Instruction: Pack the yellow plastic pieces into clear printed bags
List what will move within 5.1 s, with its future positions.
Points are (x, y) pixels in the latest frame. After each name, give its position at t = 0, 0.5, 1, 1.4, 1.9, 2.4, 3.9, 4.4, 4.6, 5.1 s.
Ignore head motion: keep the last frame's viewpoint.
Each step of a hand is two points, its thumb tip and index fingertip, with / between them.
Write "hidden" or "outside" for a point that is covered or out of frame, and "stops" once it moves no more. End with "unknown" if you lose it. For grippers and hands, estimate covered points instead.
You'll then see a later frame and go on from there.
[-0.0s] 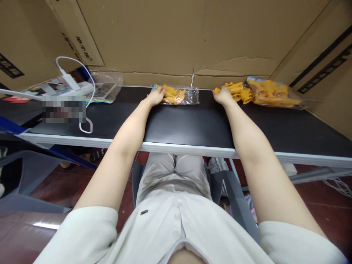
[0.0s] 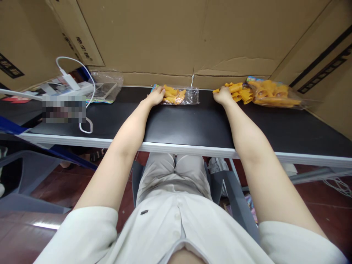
clear printed bag of yellow pieces: (176, 95) (176, 95) (176, 95) (179, 97) (181, 98) (181, 98) (182, 97) (183, 97) (183, 97) (179, 97)
yellow plastic pieces: (218, 91) (215, 84) (197, 97) (199, 100) (203, 104) (200, 104) (192, 95) hidden hidden hidden
left hand: (167, 90)/(166, 87) (165, 90)/(166, 88) (164, 88)/(166, 88) (168, 88)/(171, 89) (174, 88)/(178, 91) (175, 87)/(177, 91) (176, 91)/(177, 90) (177, 92)/(180, 90) (177, 91)/(179, 89) (169, 89)/(169, 83)
right hand: (215, 93)/(217, 90) (212, 89)/(211, 86) (195, 100)/(198, 91) (196, 103)/(197, 97) (194, 102)/(195, 97) (199, 102)/(201, 96) (194, 94)/(197, 90) (192, 96)/(192, 91) (191, 98)/(191, 91) (189, 100)/(190, 97)

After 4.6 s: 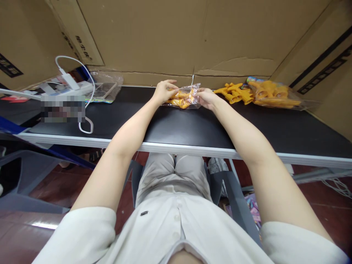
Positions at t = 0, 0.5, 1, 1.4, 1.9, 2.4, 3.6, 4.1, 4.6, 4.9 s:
clear printed bag of yellow pieces: (183, 98) (179, 97) (179, 97) (179, 97) (179, 97) (179, 97) (177, 104) (180, 109) stops
left hand: (177, 91)/(179, 89) (169, 89)/(169, 83) (170, 88)/(169, 87) (170, 87)/(174, 90) (174, 84)/(175, 91) unknown
right hand: (191, 98)/(191, 91) (189, 100)/(190, 97) (189, 103)/(188, 100) (190, 103)/(187, 99) (187, 103)/(188, 97) (189, 101)/(189, 97) (199, 92)/(202, 88) (196, 94)/(196, 94) stops

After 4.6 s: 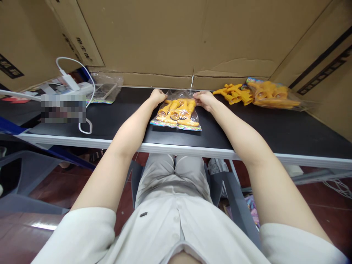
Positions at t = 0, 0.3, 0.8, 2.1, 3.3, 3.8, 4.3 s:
clear printed bag of yellow pieces: (178, 111) (177, 110) (177, 112) (178, 111) (177, 112) (178, 113) (190, 87)
right hand: (194, 97)/(194, 95) (194, 96)/(194, 94) (194, 97)/(190, 95) (197, 98)/(194, 97) (191, 102)/(190, 103) (192, 101)/(190, 100) (204, 78)/(207, 79)

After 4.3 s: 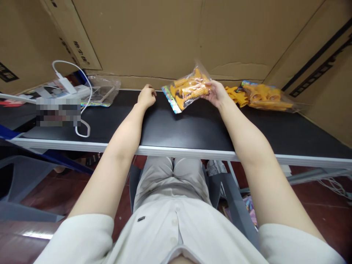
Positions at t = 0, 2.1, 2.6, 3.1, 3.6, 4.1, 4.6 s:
clear printed bag of yellow pieces: (187, 89) hidden (270, 88) stops
clear bag with printed header: (103, 91) (103, 91) (103, 92) (114, 92) (138, 89) (166, 92) (175, 101)
left hand: (152, 96)/(157, 98) (139, 96)/(132, 88) (135, 100)/(119, 97) (144, 104)/(138, 96) (155, 100)/(152, 97) (167, 105)/(166, 109) (166, 101)/(164, 106)

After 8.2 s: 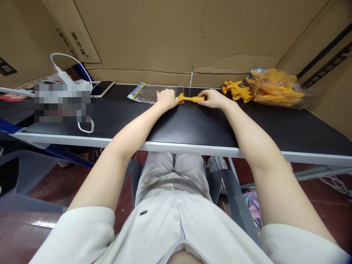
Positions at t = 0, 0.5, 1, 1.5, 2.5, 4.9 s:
clear bag with printed header: (156, 94) (156, 94) (164, 94) (176, 96) (182, 96) (181, 97)
yellow plastic T-shaped piece: (191, 98) (191, 97) (193, 101) (185, 98) (181, 96) (173, 98)
left hand: (179, 98)/(173, 97) (179, 96)/(179, 95) (187, 99)/(188, 100) (158, 89)/(157, 89) (162, 82)/(166, 87) (166, 77)/(164, 84)
right hand: (197, 104)/(196, 99) (194, 103)/(196, 98) (191, 104)/(191, 101) (189, 104)/(191, 101) (183, 101)/(187, 97) (182, 103)/(186, 97)

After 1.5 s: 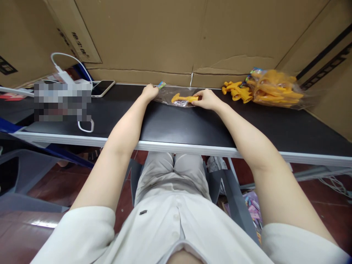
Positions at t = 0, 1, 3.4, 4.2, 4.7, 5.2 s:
clear bag with printed header: (176, 96) (182, 97) (181, 97) (184, 98) (177, 94) (173, 93)
yellow plastic T-shaped piece: (185, 98) (181, 96) (173, 99) (175, 100) (165, 97) (162, 97)
left hand: (158, 89)/(158, 90) (162, 83)/(166, 88) (167, 77)/(164, 84) (170, 85)/(171, 95) (161, 82)/(157, 88) (157, 82)/(152, 86)
right hand: (189, 104)/(191, 101) (183, 101)/(187, 97) (182, 103)/(186, 98) (182, 104)/(184, 99) (224, 94)/(227, 88) (227, 95)/(231, 90)

